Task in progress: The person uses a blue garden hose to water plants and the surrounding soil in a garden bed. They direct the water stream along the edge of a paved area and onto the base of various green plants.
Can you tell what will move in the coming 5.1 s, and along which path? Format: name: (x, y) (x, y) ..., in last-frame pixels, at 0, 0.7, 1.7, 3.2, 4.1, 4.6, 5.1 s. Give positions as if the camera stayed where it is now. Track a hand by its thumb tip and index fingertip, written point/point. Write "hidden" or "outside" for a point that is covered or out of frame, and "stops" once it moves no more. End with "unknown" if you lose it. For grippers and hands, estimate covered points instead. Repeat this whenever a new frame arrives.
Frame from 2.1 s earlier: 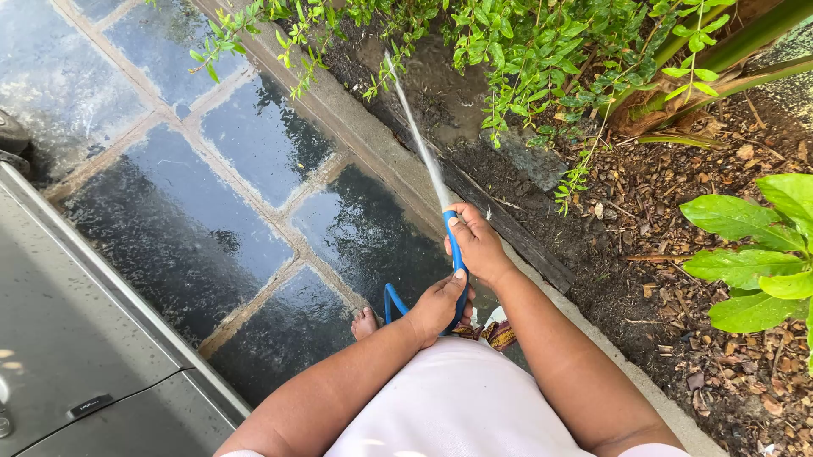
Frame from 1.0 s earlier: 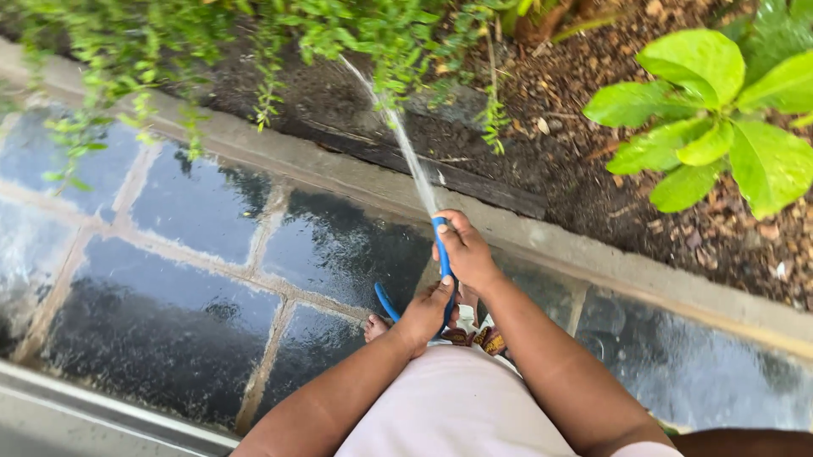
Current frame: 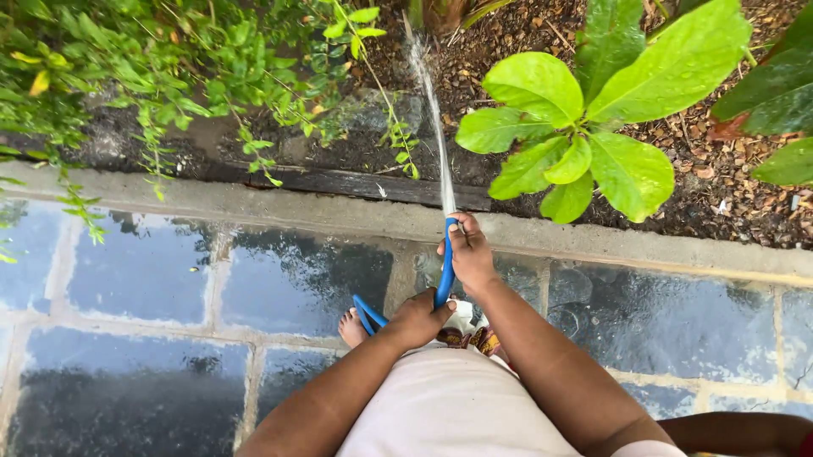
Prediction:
blue garden hose: (447, 277) (423, 266) (429, 261) (404, 248) (401, 262) (397, 266) (405, 265)
left hand: (453, 306)/(440, 305) (430, 288)/(419, 287) (434, 284)/(419, 285) (411, 262)/(408, 263) (416, 274)/(412, 279) (412, 274)/(407, 279) (419, 275)/(418, 282)
right hand: (452, 228)/(447, 221) (421, 229)/(435, 200) (428, 227)/(440, 202) (404, 214)/(415, 201) (393, 226)/(401, 211) (382, 226)/(389, 212) (398, 225)/(406, 212)

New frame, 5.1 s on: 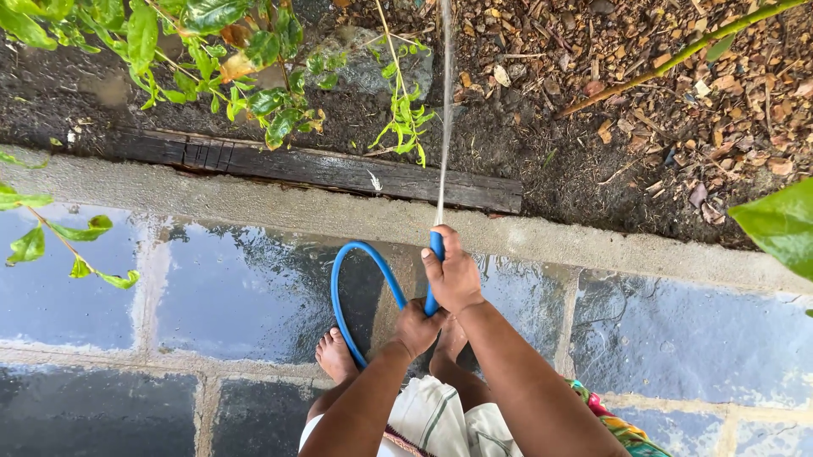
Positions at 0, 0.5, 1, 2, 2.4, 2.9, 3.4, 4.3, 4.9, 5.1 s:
blue garden hose: (431, 302) (443, 323) (462, 365) (487, 441) (487, 406) (505, 389) (519, 394) (516, 395) (520, 404) (517, 403)
left hand: (448, 311)/(444, 315) (458, 335)/(453, 333) (479, 373)/(468, 376) outside (511, 422)/(478, 429) (541, 410)/(514, 419) (551, 412)/(520, 420) (542, 414)/(513, 420) (537, 416)/(509, 425) (536, 416)/(506, 427)
right hand: (425, 250)/(435, 228) (444, 274)/(455, 254) (466, 312)/(474, 289) (497, 383)/(508, 329) (501, 354)/(509, 303) (503, 319)/(502, 272) (528, 324)/(534, 273) (527, 330)/(526, 287) (534, 357)/(531, 305) (530, 352)/(529, 301)

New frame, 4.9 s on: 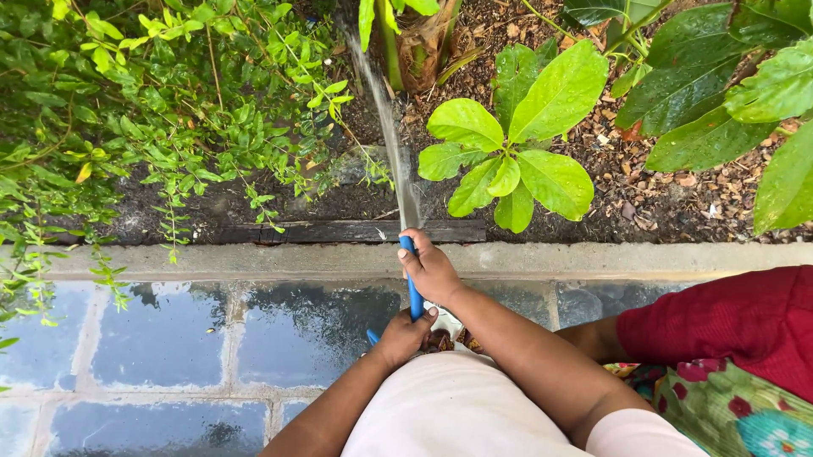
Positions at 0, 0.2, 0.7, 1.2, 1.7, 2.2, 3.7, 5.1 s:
left hand: (435, 312)/(427, 328) (435, 313)/(426, 331) (428, 311)/(422, 328) (429, 310)/(422, 330) (429, 308)/(425, 319) (428, 308)/(425, 318) (421, 300)/(425, 318) (421, 305)/(424, 325)
right hand: (400, 253)/(402, 237) (401, 254)/(404, 237) (395, 253)/(398, 238) (399, 251)/(402, 239) (408, 249)/(412, 239) (414, 248)/(419, 238) (422, 247)/(427, 237) (414, 249)/(417, 242)

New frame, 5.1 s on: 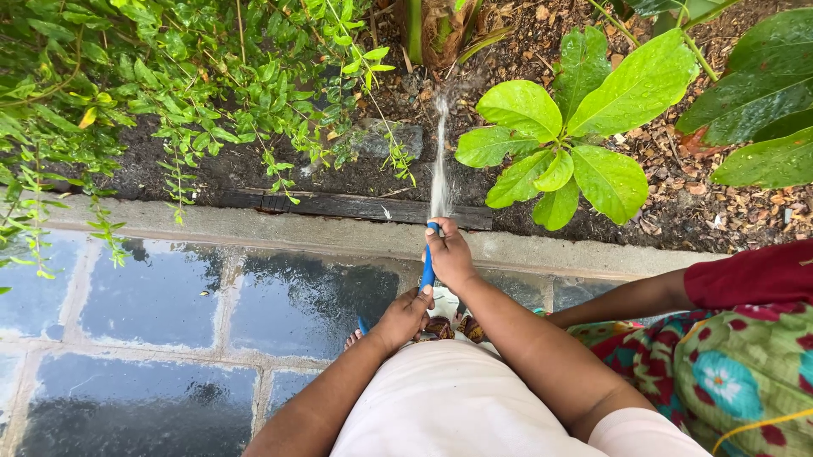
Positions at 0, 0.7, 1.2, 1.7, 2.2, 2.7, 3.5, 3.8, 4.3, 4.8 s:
blue garden hose: (428, 272) (416, 272) (428, 262) (430, 270) (427, 231) (430, 251) (439, 250) (444, 237) (451, 255) (444, 253)
left hand: (430, 289)/(431, 309) (418, 289)/(421, 307) (431, 282)/(433, 300) (430, 289)/(435, 307) (434, 253)/(440, 264) (432, 272)/(441, 284) (440, 268)/(447, 285) (442, 258)/(450, 275) (447, 271)/(453, 291) (440, 269)/(450, 282)
right hand: (427, 232)/(430, 225) (415, 232)/(418, 227) (424, 221)/(425, 213) (431, 225)/(429, 218) (426, 183)/(421, 176) (429, 212)/(426, 205) (441, 210)/(438, 204) (448, 198)/(446, 190) (459, 213)/(458, 207) (446, 211)/(445, 205)

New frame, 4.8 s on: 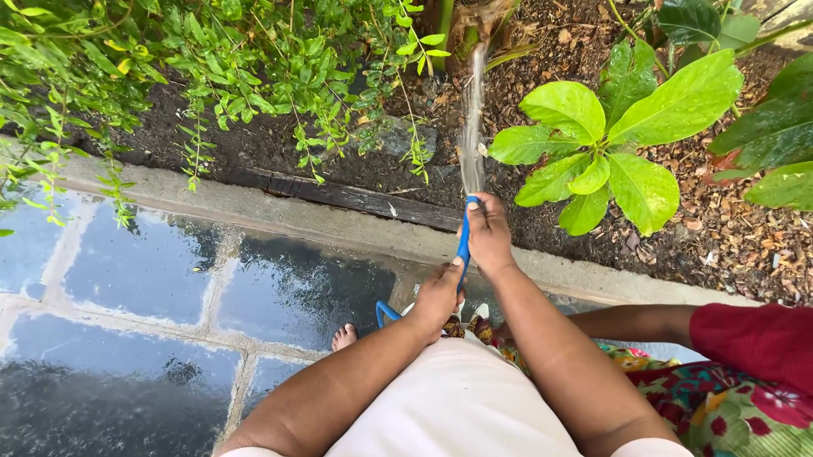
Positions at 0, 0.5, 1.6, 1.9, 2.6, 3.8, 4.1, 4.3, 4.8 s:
blue garden hose: (464, 246) (447, 248) (447, 246) (446, 246) (457, 253) (470, 250) stops
left hand: (459, 262)/(466, 276) (442, 259)/(455, 280) (442, 259)/(454, 281) (442, 258)/(455, 280) (453, 262)/(460, 286) (464, 262)/(467, 281) stops
right hand: (471, 205)/(469, 199) (445, 205)/(444, 197) (444, 202)/(443, 194) (443, 203)/(442, 195) (461, 210)/(457, 205) (484, 209)/(483, 205) stops

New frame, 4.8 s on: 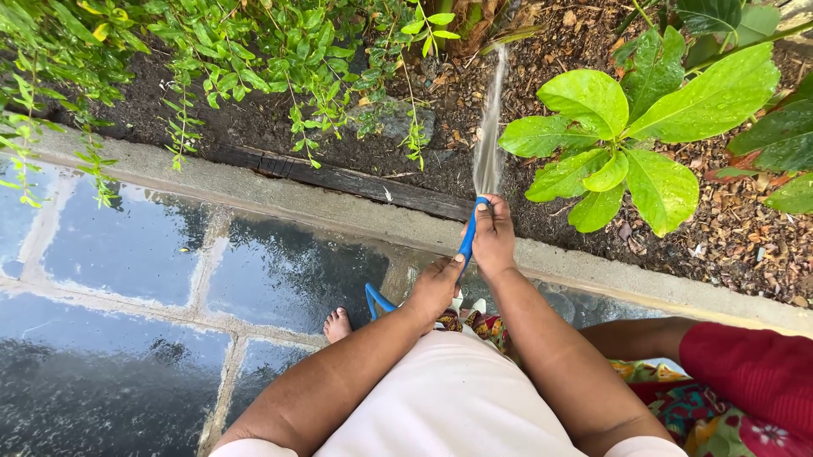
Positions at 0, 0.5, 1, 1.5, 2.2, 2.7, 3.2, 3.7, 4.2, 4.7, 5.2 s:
blue garden hose: (466, 245) (458, 250) (446, 255) (444, 257) (447, 291) (414, 321) (453, 304) (460, 299) (464, 298) (463, 296) (453, 313)
left hand: (460, 257)/(462, 278) (465, 269)/(462, 277) (458, 280)/(454, 278) (457, 276)/(453, 275) (414, 239)/(425, 234) (350, 210)/(356, 205) (329, 284)/(332, 285) (293, 364)/(284, 362) (314, 341)/(308, 333) (303, 352)/(296, 348) (303, 353)/(297, 348)
right hand: (481, 205)/(480, 200) (471, 207)/(469, 203) (446, 202)/(444, 195) (446, 204)/(444, 195) (444, 224)/(438, 214) (396, 267)/(386, 255) (438, 242)/(432, 236) (463, 238)/(457, 233) (470, 237)/(463, 232) (468, 238)/(462, 232) (504, 248)/(499, 243)

